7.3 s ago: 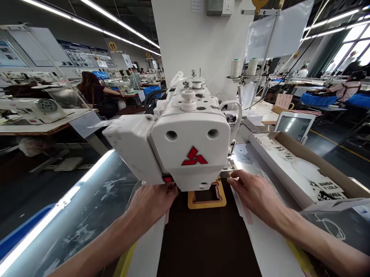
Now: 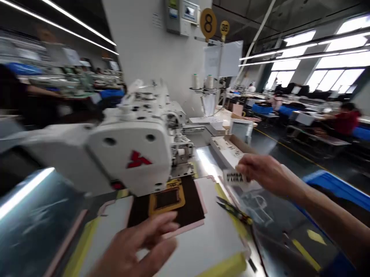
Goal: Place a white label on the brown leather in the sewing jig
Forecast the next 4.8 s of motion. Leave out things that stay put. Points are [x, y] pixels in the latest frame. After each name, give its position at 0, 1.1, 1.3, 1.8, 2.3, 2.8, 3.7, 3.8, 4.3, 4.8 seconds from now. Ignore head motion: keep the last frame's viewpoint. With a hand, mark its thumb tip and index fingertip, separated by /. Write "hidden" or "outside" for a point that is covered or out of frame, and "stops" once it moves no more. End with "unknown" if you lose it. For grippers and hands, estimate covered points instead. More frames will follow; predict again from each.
white BIMBA Y LOLA label: [235, 178] [179, 196] [177, 196] [171, 199] [171, 200] [170, 201] stops
left hand: [171, 243]/[173, 219] [135, 234]/[149, 215] [136, 236]/[149, 220] [148, 229]/[160, 212] [157, 230]/[166, 207] [160, 227]/[165, 210] [153, 223]/[163, 209] [153, 224]/[163, 209] [158, 225]/[165, 211] [150, 220]/[163, 206]
right hand: [235, 166]/[242, 177] [179, 191]/[182, 194] [179, 190]/[181, 194] [175, 193]/[177, 196] [175, 191]/[173, 198] [175, 198]/[173, 204] [172, 206]/[162, 210] [171, 207]/[161, 210] [173, 207]/[161, 209] [173, 207]/[163, 212]

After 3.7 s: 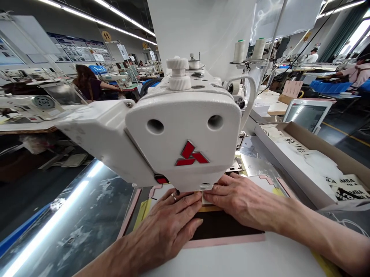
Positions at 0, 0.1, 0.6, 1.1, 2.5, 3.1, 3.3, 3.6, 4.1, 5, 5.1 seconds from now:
white BIMBA Y LOLA label: [210, 198] [211, 198] [211, 198] [211, 198] [211, 197] [211, 198] [211, 198] [211, 198] [210, 194] [208, 189] [209, 188]
left hand: [196, 218]/[205, 204] [195, 218]/[206, 203] [202, 223]/[208, 207] [192, 214]/[205, 201] [176, 223]/[186, 208] [176, 223]/[187, 206] [176, 224]/[187, 207] [178, 226]/[187, 207] [176, 219]/[187, 203] [177, 213]/[187, 197] [178, 213]/[187, 197]
right hand: [216, 204]/[204, 204] [216, 205]/[203, 205] [217, 205]/[203, 203] [217, 205]/[205, 207] [212, 218]/[204, 208] [212, 218]/[205, 208] [213, 218]/[207, 209] [213, 218]/[208, 210] [213, 209]/[204, 203] [214, 201]/[204, 195] [216, 201]/[207, 194]

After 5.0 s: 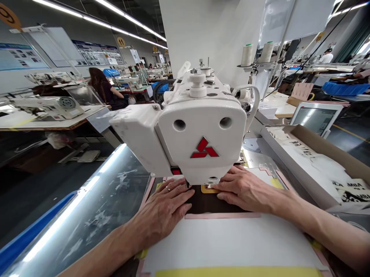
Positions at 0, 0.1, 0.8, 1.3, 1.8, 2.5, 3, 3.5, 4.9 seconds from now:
white BIMBA Y LOLA label: [214, 184] [215, 183] [199, 192] [206, 192] [206, 193] [204, 193] [204, 193] [201, 193] [201, 193]
left hand: [186, 204]/[195, 191] [186, 204]/[195, 191] [181, 212]/[191, 199] [201, 212]/[208, 195] [201, 212]/[209, 200] [200, 212]/[209, 200] [200, 210]/[212, 199] [199, 211]/[209, 198] [196, 211]/[209, 198]
right hand: [220, 195]/[211, 189] [222, 195]/[213, 188] [214, 225]/[203, 205] [218, 222]/[207, 208] [215, 214]/[209, 206] [216, 205]/[212, 203] [211, 206]/[213, 205] [262, 218]/[248, 207] [267, 206]/[256, 200]

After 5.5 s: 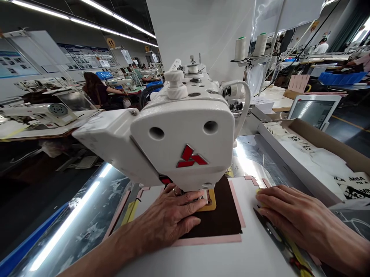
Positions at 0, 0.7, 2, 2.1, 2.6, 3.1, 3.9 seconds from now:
dark brown leather piece: [206, 214] [206, 214] [206, 214] [206, 214] [206, 214] [211, 207] [208, 207]
white BIMBA Y LOLA label: [198, 197] [198, 196] [202, 189] [209, 192] stops
left hand: [195, 219]/[207, 203] [195, 217]/[206, 202] [198, 212]/[207, 192] [198, 217]/[206, 198] [179, 215]/[179, 195] [177, 206]/[182, 207] [173, 206]/[177, 210]
right hand: [266, 208]/[256, 204] [267, 209]/[257, 203] [270, 208]/[259, 199] [273, 206]/[262, 197] [275, 210]/[262, 205] [248, 226]/[237, 212] [240, 220]/[246, 233]

